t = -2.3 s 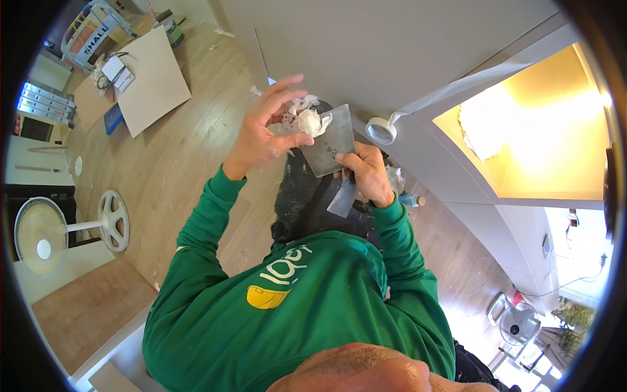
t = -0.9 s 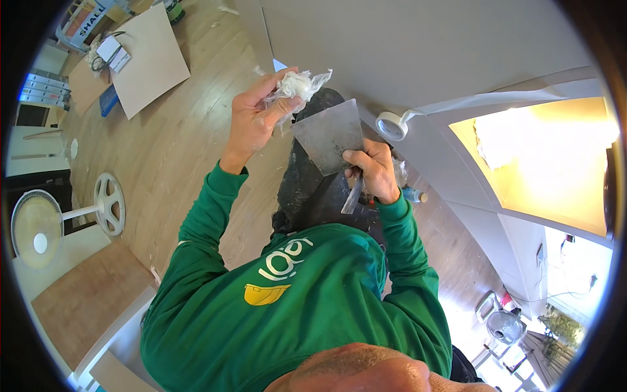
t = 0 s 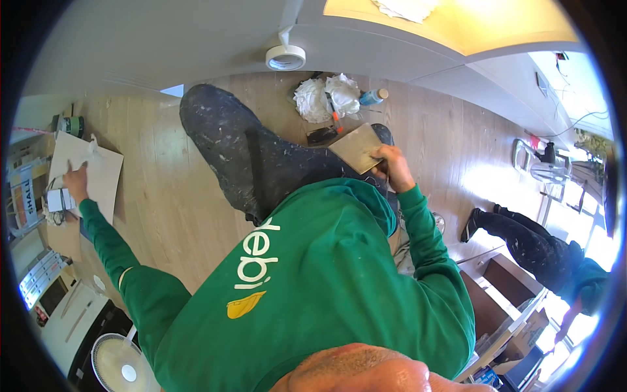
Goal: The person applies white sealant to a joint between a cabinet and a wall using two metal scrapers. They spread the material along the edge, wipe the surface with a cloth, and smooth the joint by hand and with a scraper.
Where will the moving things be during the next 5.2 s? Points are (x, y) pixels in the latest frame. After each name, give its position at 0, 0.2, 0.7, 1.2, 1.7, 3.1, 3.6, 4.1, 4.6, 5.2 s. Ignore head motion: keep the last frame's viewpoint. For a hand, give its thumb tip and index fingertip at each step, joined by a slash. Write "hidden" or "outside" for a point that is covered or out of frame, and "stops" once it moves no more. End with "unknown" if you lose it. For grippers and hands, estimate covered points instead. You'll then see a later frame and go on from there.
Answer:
crumpled plastic wad with white filler: (93, 146) (100, 144) (118, 138) stops
wide metal scraper: (358, 148) (379, 141) (363, 130) (364, 123) (368, 138) (331, 124) (326, 105) (329, 98) stops
narrow metal scraper: (377, 174) (389, 176) (375, 170) (370, 162) (386, 179) (346, 183) (328, 135) (354, 126) (379, 128) (395, 175)
stained white rag: (312, 100) (312, 100) (309, 103) (316, 103) (324, 161) (251, 112) (265, 135) (281, 130) (310, 137) (347, 107)
small bottle with blue label: (371, 97) (371, 97) (371, 97) (371, 97) (371, 97) (371, 97) (371, 97) (377, 99) (388, 93) (387, 143)
tan bottle cap: (383, 93) (383, 93) (383, 93) (383, 93) (383, 93) (383, 93) (383, 93) (387, 95) (402, 94) (414, 138)
left hand: (86, 153)/(74, 152) (142, 112)/(135, 107) (303, 116)/(294, 116) (298, 99)/(297, 106) (292, 135)/(308, 123) (232, 96)/(245, 92) (235, 121)/(250, 116) (245, 114)/(264, 108) (285, 127)/(289, 117) (369, 150)/(385, 125)
right hand: (375, 154)/(370, 159) (386, 145)/(383, 150) (368, 140)/(368, 139) (371, 129)/(371, 134) (383, 131)/(371, 125) (345, 125)/(347, 131) (329, 107)/(329, 112) (363, 103)/(386, 100) (381, 96)/(390, 89) (371, 154)/(373, 125)

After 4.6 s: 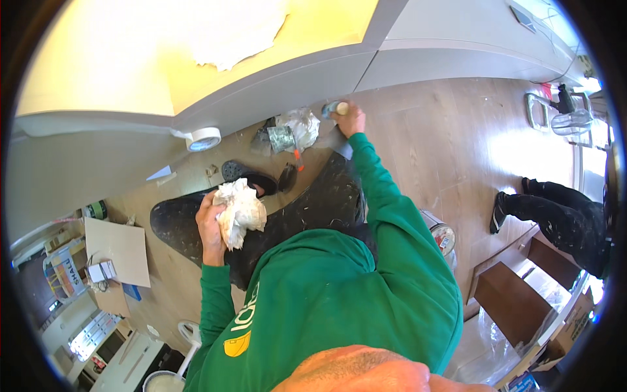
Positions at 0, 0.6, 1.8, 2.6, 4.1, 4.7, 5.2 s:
narrow metal scraper: (343, 149) (330, 223) (322, 244) (377, 230) (420, 201) (420, 200) (416, 204)
stained white rag: (239, 211) (219, 197) (246, 235) (310, 171) (379, 154) stops
small bottle with blue label: (335, 110) (294, 204) (274, 229) (375, 188) (409, 159) (410, 161) (405, 163)
tan bottle cap: (342, 108) (276, 215) (255, 216) hidden hidden hidden hidden
left hand: (221, 206)/(225, 192) (280, 214)/(281, 187) (252, 214)/(263, 187) (320, 142)/(317, 142) (373, 149)/(381, 139) stops
right hand: (332, 114)/(340, 101) (297, 210)/(286, 181) (288, 235)/(261, 186) (356, 202)/(373, 164) (405, 169)/(410, 143) (406, 171)/(413, 145) (403, 172)/(409, 146)

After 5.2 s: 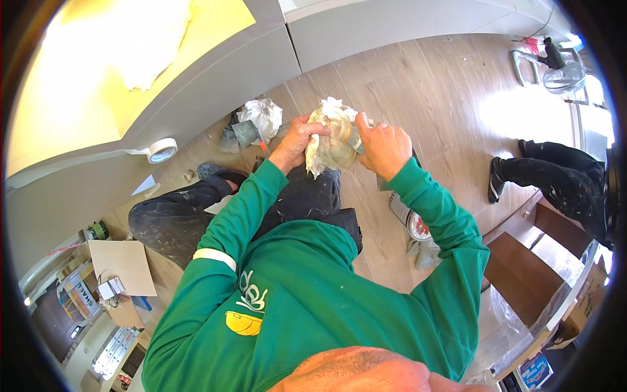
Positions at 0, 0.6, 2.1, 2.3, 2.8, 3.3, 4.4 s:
narrow metal scraper: (383, 183) (376, 183) (334, 119) (337, 122) (341, 122) (339, 118) (343, 128)
stained white rag: (332, 136) (324, 134) hidden (251, 158) (293, 134) (314, 113) (254, 161)
small bottle with blue label: (358, 140) (347, 140) (328, 90) (332, 96) (332, 95) (334, 88) (330, 94)
left hand: (326, 130)/(335, 120) (327, 127)/(328, 119) (247, 148)/(246, 147) (258, 137)/(258, 136) (305, 109)/(306, 112) (327, 85)/(327, 95) (237, 144)/(248, 143)
right hand: (365, 150)/(365, 121) (358, 154)/(357, 120) (322, 100)/(334, 79) (325, 105)/(336, 84) (325, 102)/(334, 84) (328, 88)/(333, 82) (330, 100)/(334, 91)

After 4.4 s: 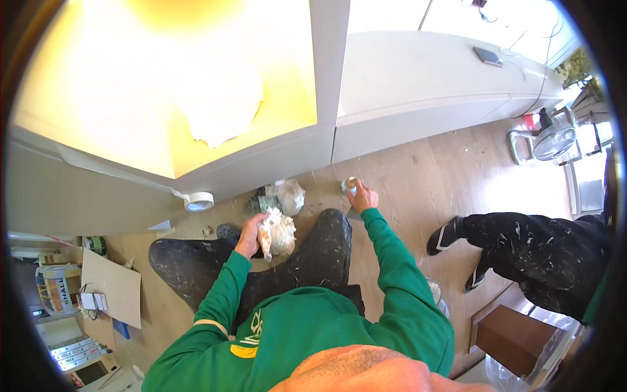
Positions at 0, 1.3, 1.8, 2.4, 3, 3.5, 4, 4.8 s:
stained white rag: (277, 233) (252, 237) (254, 239) (260, 132) hidden hidden hidden hidden
left hand: (265, 215)/(274, 216) (235, 216)/(249, 215) (235, 218)/(251, 216) (227, 131)/(268, 103) (207, 200)/(216, 195) (214, 201)/(222, 197) (221, 207)/(229, 204) (225, 206)/(233, 203)
right hand: (348, 189)/(352, 182) outside unknown

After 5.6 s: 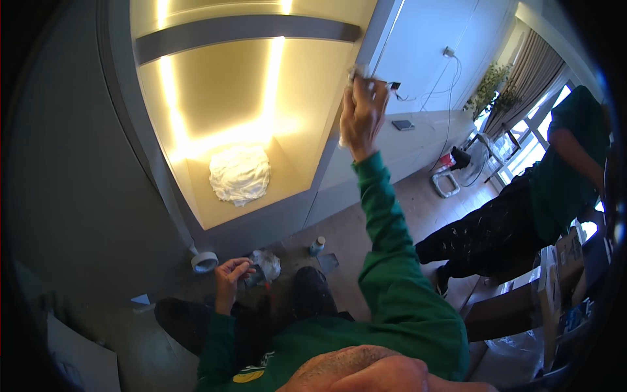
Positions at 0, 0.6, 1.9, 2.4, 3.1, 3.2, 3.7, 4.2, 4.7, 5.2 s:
stained white rag: (353, 98) (334, 135) (337, 274) (219, 334) (229, 317) (255, 303) (278, 278) (253, 322) (247, 323) (255, 318)
folded black sandpaper: hidden (263, 305) (263, 305) (263, 305) (259, 285) (271, 273) (341, 180) (320, 178) (316, 174) (347, 103)
left hand: (244, 264)/(248, 262) (240, 282)/(243, 281) (313, 190)/(302, 187) (220, 320)/(213, 308) (239, 307)/(232, 292) (266, 292)/(259, 281) (290, 266)/(283, 254) (257, 308)/(249, 300) (253, 309)/(244, 301) (260, 305)/(252, 297)
right hand: (349, 90)/(353, 75) (332, 133)/(338, 116) (343, 255)/(337, 252) (273, 289)/(276, 290) (264, 287)/(267, 288) (277, 275)/(282, 276) (329, 175)/(328, 178) (313, 173)/(323, 173) (310, 174)/(319, 175) (333, 98)/(348, 107)

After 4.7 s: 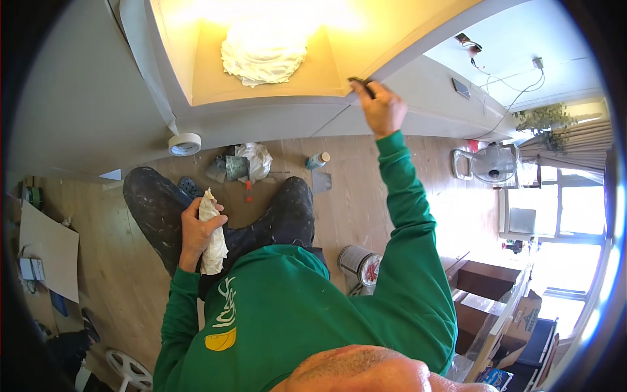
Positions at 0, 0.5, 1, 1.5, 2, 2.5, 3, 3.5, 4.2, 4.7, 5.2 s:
stained white rag: (212, 233) (222, 228) (218, 222) (376, 115) (405, 101) (386, 111) (378, 120) (367, 119) (342, 65) (369, 35) (335, 78)
folded black sandpaper: (362, 86) (452, 31) (486, 14) (522, 89) hidden hidden hidden hidden hidden hidden hidden
left hand: (223, 218)/(217, 204) (233, 214)/(227, 201) (230, 208)/(224, 194) (387, 122)/(396, 40) (412, 106)/(402, 33) (395, 114)/(385, 50) (389, 124)/(378, 58) (377, 120)/(366, 66) (411, 19)/outside outside (419, 37)/outside
right hand: (355, 83)/(365, 89) (437, 15)/(445, 36) outside/(470, 8) (512, 73)/(514, 58) unknown

